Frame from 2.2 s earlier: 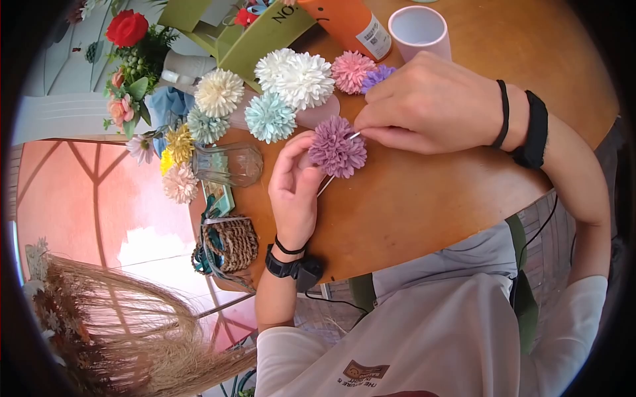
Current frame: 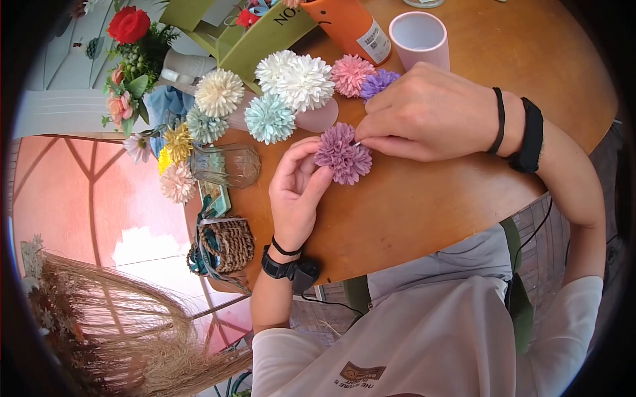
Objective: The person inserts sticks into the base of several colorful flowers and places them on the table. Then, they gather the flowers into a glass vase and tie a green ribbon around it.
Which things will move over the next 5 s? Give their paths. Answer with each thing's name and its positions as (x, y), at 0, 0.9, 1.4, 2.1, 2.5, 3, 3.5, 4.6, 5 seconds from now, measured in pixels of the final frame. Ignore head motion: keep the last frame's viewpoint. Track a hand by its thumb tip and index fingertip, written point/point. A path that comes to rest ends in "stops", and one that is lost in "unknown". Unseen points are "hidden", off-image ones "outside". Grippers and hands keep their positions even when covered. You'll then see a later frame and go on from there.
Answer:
mauve pompom flower: (344, 154) (344, 157) (344, 162) (323, 151) (330, 156) (319, 136) (319, 144) (337, 116) (320, 110)
thin white stick: (358, 144) (359, 148) (361, 153) (342, 130) (345, 138) (335, 115) (353, 151) (348, 165) (336, 155)
left hand: (326, 171)/(317, 139) (329, 174)/(320, 146) (329, 175)/(322, 150) (301, 162)/(299, 139) (308, 163)/(305, 143) (296, 157)/(302, 135) (319, 172)/(316, 143) (347, 189)/(360, 192) (337, 182)/(345, 188)
right hand: (380, 143)/(377, 134) (380, 144)/(397, 139) (381, 151)/(397, 146) (365, 123)/(368, 114) (367, 131)/(364, 122) (355, 110)/(355, 101) (364, 154)/(373, 144) (363, 172)/(342, 150) (346, 143)/(312, 65)

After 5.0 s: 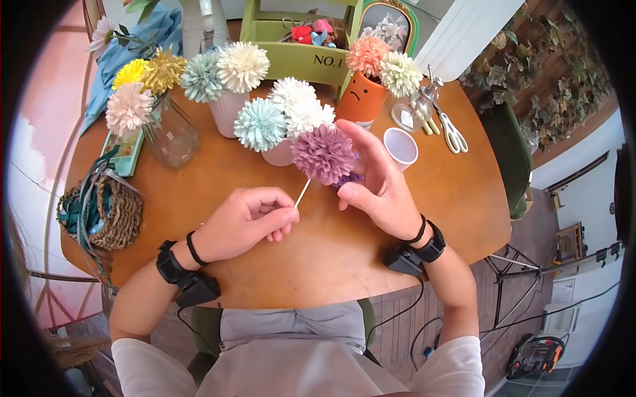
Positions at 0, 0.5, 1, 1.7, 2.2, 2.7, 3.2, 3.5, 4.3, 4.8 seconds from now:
mauve pompom flower: (323, 155) (334, 160) (335, 161) (343, 158) stops
left hand: (292, 216)/(293, 223) (292, 215)/(291, 220) (291, 213)/(290, 217) (281, 194)/(292, 214) (286, 203)/(294, 218) unknown
right hand: (336, 191)/(343, 121) (341, 187)/(340, 135) (342, 178)/(346, 127) (348, 167)/(350, 135) stops

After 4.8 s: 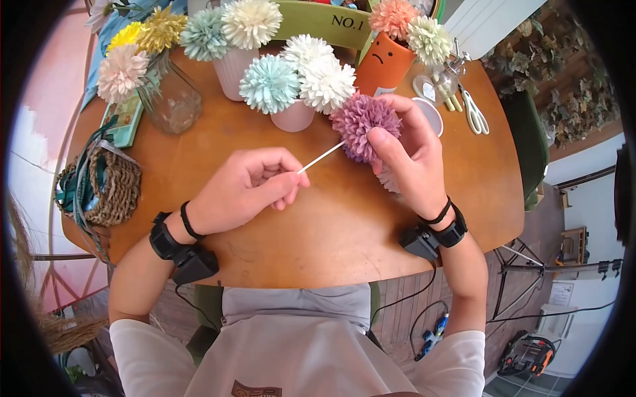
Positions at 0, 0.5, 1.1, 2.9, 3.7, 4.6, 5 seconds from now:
mauve pompom flower: (367, 126) (367, 127) (367, 127) (367, 127) (369, 128) outside (405, 14)
right hand: (370, 135)/(371, 101) (372, 135)/(372, 101) (370, 133)/(371, 99) (371, 133)/(371, 100) (371, 139)/(373, 106) outside (407, 18)/outside

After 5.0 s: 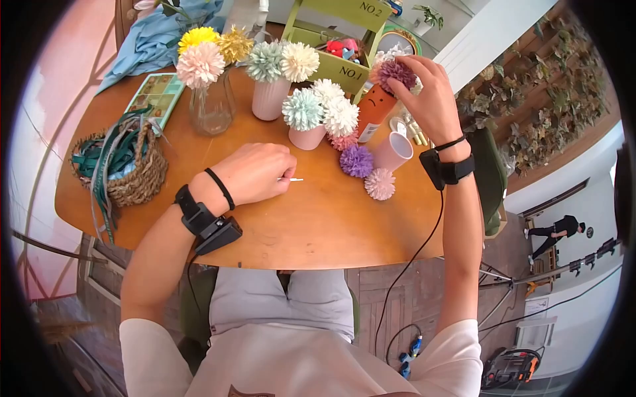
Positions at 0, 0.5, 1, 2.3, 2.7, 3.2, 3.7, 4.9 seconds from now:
mauve pompom flower: (396, 75) (392, 93) (392, 95) hidden hidden hidden hidden hidden
violet pompom flower: (356, 161) (356, 161) (356, 161) (356, 161) (326, 185) (318, 182) (308, 143) (306, 145)
thin white stick: (292, 180) (291, 181) (324, 159) (377, 137) (370, 159) (371, 157) (352, 150) (340, 157)
left hand: (282, 178)/(279, 176) (281, 182)/(277, 175) (315, 170)/(313, 166) (314, 162)/(317, 160) (320, 187)/(330, 166) (312, 194)/(330, 176) (305, 132)/(315, 125) (303, 134)/(310, 124)
right hand: (398, 78)/(403, 61) (395, 85)/(399, 71) (338, 157)/(335, 147) (383, 149)/(388, 157) (377, 154)/(376, 164) (384, 140)/(376, 153) (351, 165)/(357, 169) (353, 170)/(358, 173)

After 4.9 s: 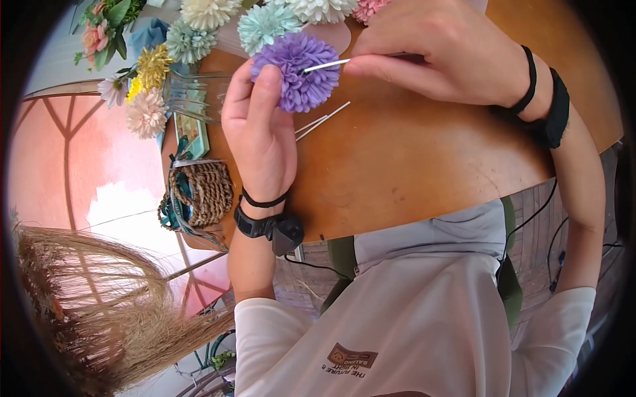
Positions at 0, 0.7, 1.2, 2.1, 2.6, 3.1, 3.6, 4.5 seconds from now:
violet pompom flower: (296, 72) (297, 71) (297, 71) (318, 70) (290, 62) (248, 84) (315, 82) hidden
thin white stick: (333, 65) (338, 60) (341, 60) (345, 56) (327, 41) (310, 84) hidden hidden
left hand: (260, 77)/(268, 51) (273, 75)/(273, 50) (297, 80)/(286, 52) (293, 83)/(285, 50) (242, 78)/(247, 48) (307, 85)/(321, 64) (341, 119)/(332, 98) (345, 111)/(341, 89)
right hand: (370, 70)/(399, 62) (370, 64)/(383, 52) (372, 65)/(384, 60) (370, 55)/(370, 46) (362, 35)/(360, 30) (347, 88)/(358, 112) (343, 133)/(305, 27) unknown

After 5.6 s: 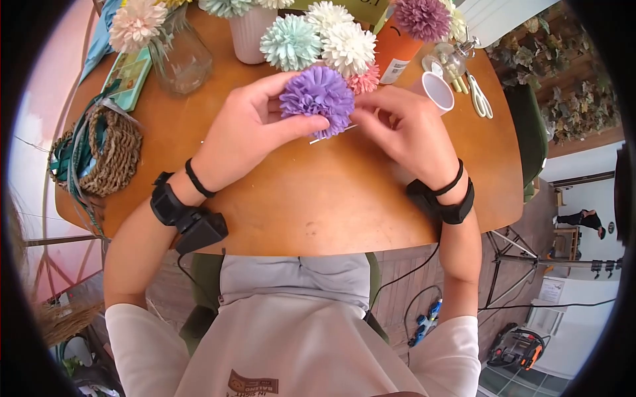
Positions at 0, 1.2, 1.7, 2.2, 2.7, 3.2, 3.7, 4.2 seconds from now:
thin white stick: (332, 135) (341, 132) (359, 134) (363, 107) (365, 105) (362, 108) stops
left hand: (319, 126)/(323, 84) (307, 122)/(310, 70) (304, 117)/(305, 74) (305, 117)/(305, 75) (301, 118)/(304, 77) (301, 116)/(303, 76) (303, 122)/(308, 84) (305, 122)/(309, 79)
right hand: (362, 117)/(359, 106) (360, 138)/(362, 134) (372, 140)/(376, 134) (376, 111)/(380, 101) (376, 107)/(381, 99) (374, 109)/(378, 105) (370, 113)/(374, 106) (367, 111)/(371, 105)

